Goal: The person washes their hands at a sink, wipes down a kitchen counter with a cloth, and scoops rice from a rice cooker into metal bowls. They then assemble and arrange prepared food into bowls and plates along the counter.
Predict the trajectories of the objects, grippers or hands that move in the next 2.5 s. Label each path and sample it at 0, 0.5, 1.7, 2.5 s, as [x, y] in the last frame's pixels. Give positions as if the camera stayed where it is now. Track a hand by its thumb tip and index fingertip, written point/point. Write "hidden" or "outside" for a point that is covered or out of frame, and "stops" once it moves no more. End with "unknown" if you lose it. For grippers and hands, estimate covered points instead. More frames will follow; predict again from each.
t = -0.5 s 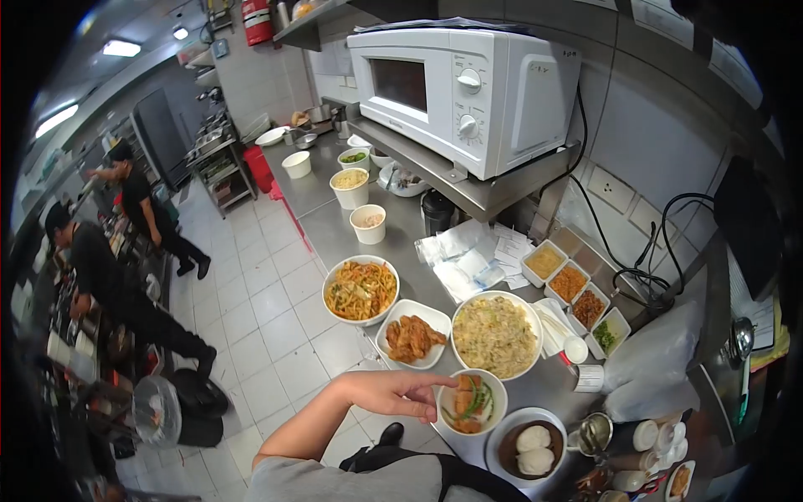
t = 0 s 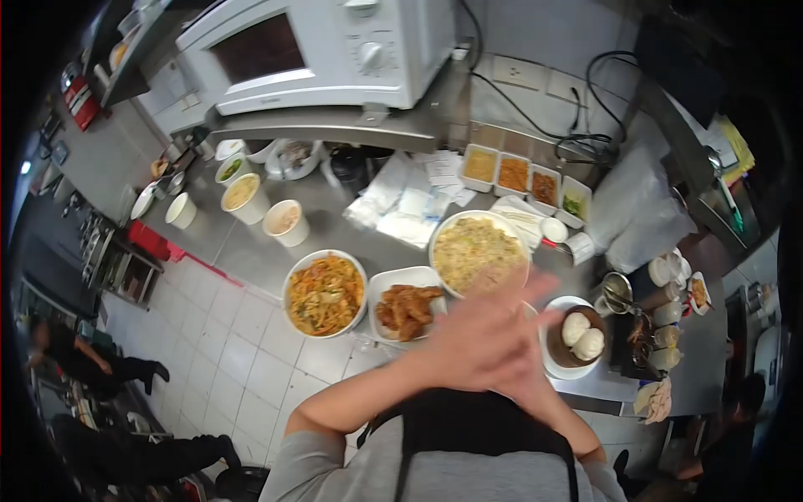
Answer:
large white bowl of fried rice: [478, 255] [478, 255] [480, 257] [572, 267]
left hand: [518, 362]/[543, 315] [365, 240]/[365, 222] [445, 229]/[438, 236] [517, 207]/[521, 230]
right hand: [549, 315]/[506, 302] [679, 295]/[647, 268] [519, 268]/[511, 271] [634, 286]/[611, 271]

